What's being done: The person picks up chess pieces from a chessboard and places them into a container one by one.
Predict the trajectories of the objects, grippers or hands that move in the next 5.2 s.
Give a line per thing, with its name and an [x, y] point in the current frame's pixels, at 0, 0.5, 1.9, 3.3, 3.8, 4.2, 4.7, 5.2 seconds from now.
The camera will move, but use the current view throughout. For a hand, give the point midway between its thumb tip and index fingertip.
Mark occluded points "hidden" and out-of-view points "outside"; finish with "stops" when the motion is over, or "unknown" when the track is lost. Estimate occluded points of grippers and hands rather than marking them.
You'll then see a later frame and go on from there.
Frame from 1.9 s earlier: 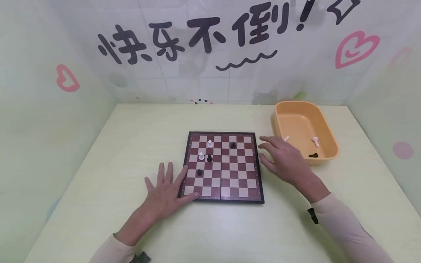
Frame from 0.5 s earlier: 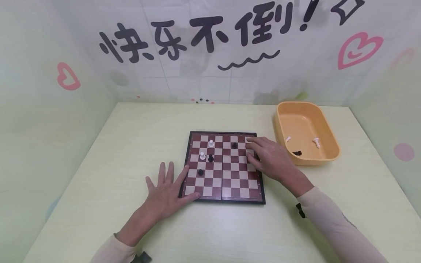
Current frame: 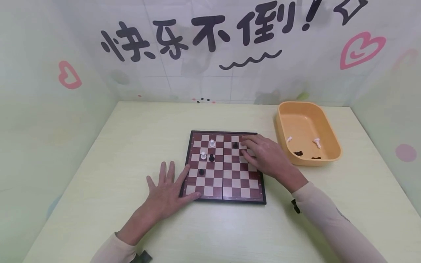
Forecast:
black chess piece: [236, 145] [236, 145] [234, 145] [240, 146] [246, 148] [250, 148] [254, 148] [259, 147]
right hand: [236, 148] [233, 144] [228, 144] [233, 144] [239, 145] [244, 146] [247, 147] [254, 146]

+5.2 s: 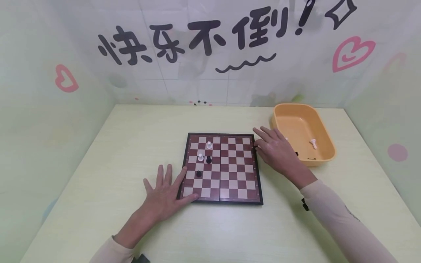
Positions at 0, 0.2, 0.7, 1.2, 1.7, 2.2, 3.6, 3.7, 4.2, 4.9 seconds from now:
black chess piece: [255, 148] [257, 150] [261, 150] [265, 149] [269, 147] [274, 145] [282, 144] [283, 144] [288, 143] [300, 141]
right hand: [250, 147] [252, 147] [256, 148] [260, 147] [265, 145] [269, 144] [280, 143] [281, 143] [285, 142] [296, 139]

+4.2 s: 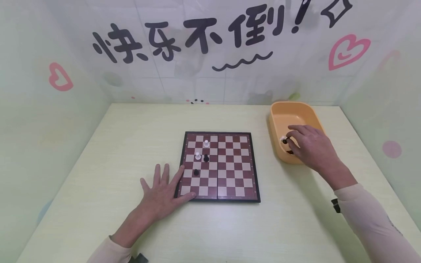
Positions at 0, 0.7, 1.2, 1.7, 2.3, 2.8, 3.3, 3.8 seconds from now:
black chess piece: [285, 141] [298, 139] [304, 143] stops
right hand: [282, 140] [293, 137] [301, 135] [299, 136] [292, 137] [283, 139] [274, 138] [266, 142]

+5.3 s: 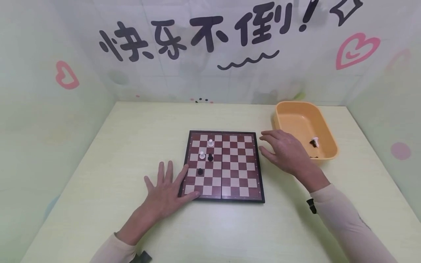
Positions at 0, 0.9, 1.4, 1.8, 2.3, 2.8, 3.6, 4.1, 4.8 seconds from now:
right hand: [254, 144] [243, 147] [237, 147] [232, 149] [225, 152] [219, 154] [212, 156] [208, 155] [205, 155]

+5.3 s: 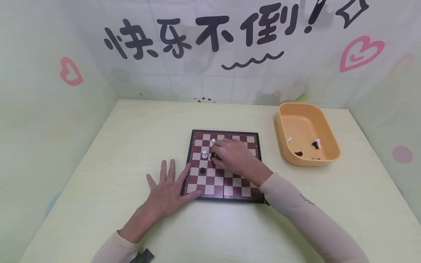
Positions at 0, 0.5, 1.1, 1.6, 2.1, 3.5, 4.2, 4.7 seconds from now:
black chess piece: [213, 156] [214, 157] [215, 157] [221, 154] [233, 151] [242, 151] [247, 151] [252, 151]
right hand: [206, 155] [207, 154] [210, 155] [215, 152] [227, 149] [237, 148] [242, 149] [247, 148]

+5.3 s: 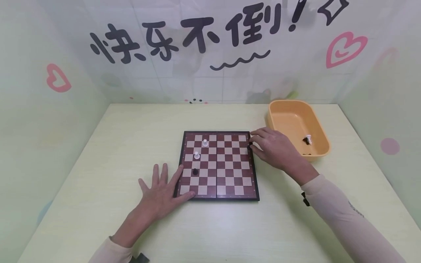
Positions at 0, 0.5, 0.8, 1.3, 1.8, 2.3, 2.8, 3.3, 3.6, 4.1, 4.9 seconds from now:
black chess piece: [249, 146] [254, 146] [257, 147] [263, 147] [269, 146] [277, 141] [285, 138] [293, 135] [299, 133] [291, 142] [291, 142]
right hand: [245, 144] [249, 144] [253, 144] [259, 145] [265, 143] [273, 138] [282, 136] [291, 134] [296, 133] [298, 131] [291, 132]

